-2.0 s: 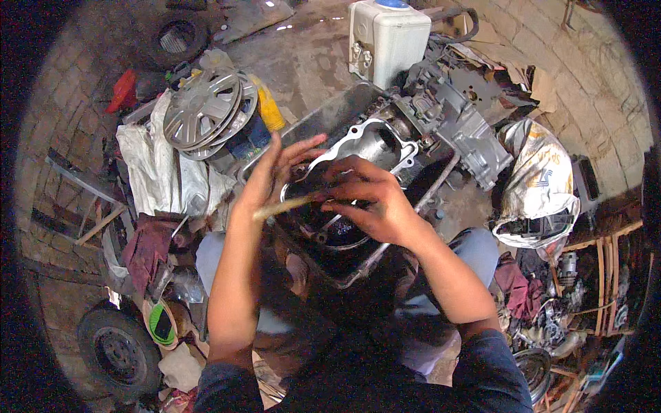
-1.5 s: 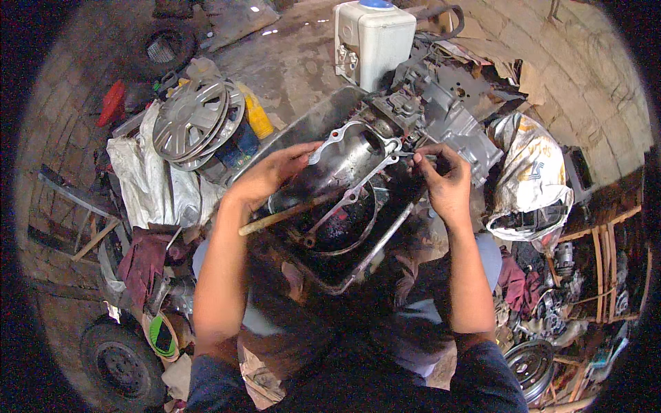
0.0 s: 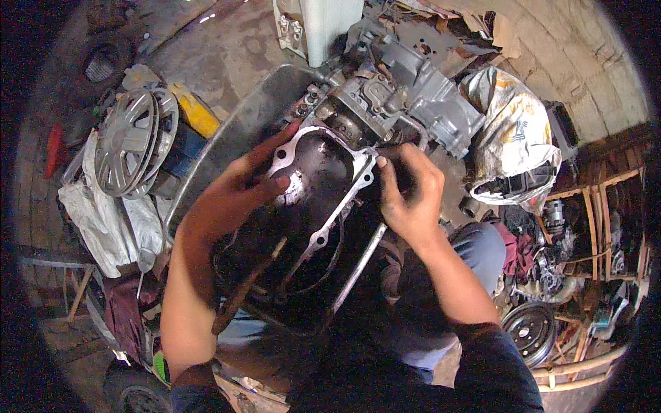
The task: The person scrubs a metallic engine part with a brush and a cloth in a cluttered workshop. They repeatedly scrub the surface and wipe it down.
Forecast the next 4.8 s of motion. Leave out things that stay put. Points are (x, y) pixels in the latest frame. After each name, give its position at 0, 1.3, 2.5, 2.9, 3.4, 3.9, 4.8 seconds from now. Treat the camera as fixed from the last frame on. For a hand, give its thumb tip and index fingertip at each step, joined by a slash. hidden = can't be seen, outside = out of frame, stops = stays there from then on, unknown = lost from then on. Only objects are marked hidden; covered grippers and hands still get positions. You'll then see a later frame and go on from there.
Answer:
thin metal scraper blade: (376, 153) (382, 160) (375, 158) (370, 158) (363, 165) (373, 163) (373, 172)
right hand: (387, 161)/(390, 160) (390, 168)/(392, 161) (379, 163)/(384, 164) (376, 163)/(382, 165) (366, 171)/(372, 170) (371, 168)/(379, 170) (365, 171)/(369, 167)

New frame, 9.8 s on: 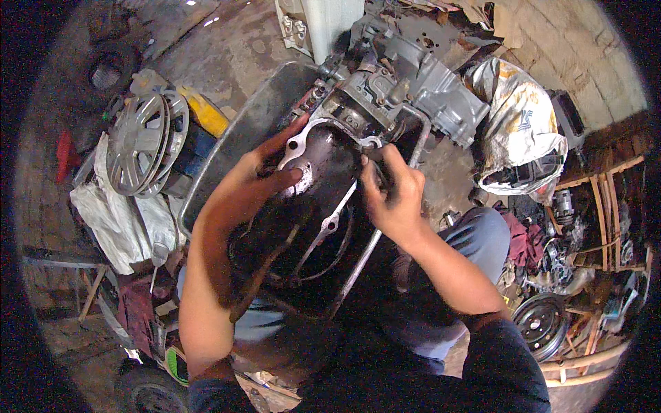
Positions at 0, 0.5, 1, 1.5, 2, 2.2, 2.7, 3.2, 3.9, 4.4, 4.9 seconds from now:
metal engine cover: (307, 198) (307, 196) (309, 197) (317, 195) (323, 193) (321, 191) (321, 192) (321, 191) (320, 192) stops
thin metal scraper blade: (366, 156) (375, 146) (405, 124) (377, 139) (371, 146) (382, 139) (384, 140) (403, 134) (377, 138) stops
left hand: (309, 174)/(303, 121) (308, 175)/(303, 119) (309, 187)/(305, 122) (310, 189)/(310, 130) (312, 194)/(317, 131) (312, 192)/(315, 130) (311, 193)/(313, 132) (310, 192)/(313, 131) (310, 187)/(312, 131) (311, 184)/(313, 132) (309, 187)/(307, 130)
right hand: (365, 161)/(372, 158) (372, 154)/(380, 156) (421, 136)/(412, 131) (392, 152)/(393, 143) (382, 150)/(388, 152) (394, 138)/(394, 140) (395, 138)/(391, 146) (428, 126)/(418, 131) (401, 158)/(393, 139) (394, 156)/(388, 140) (394, 147)/(391, 139)

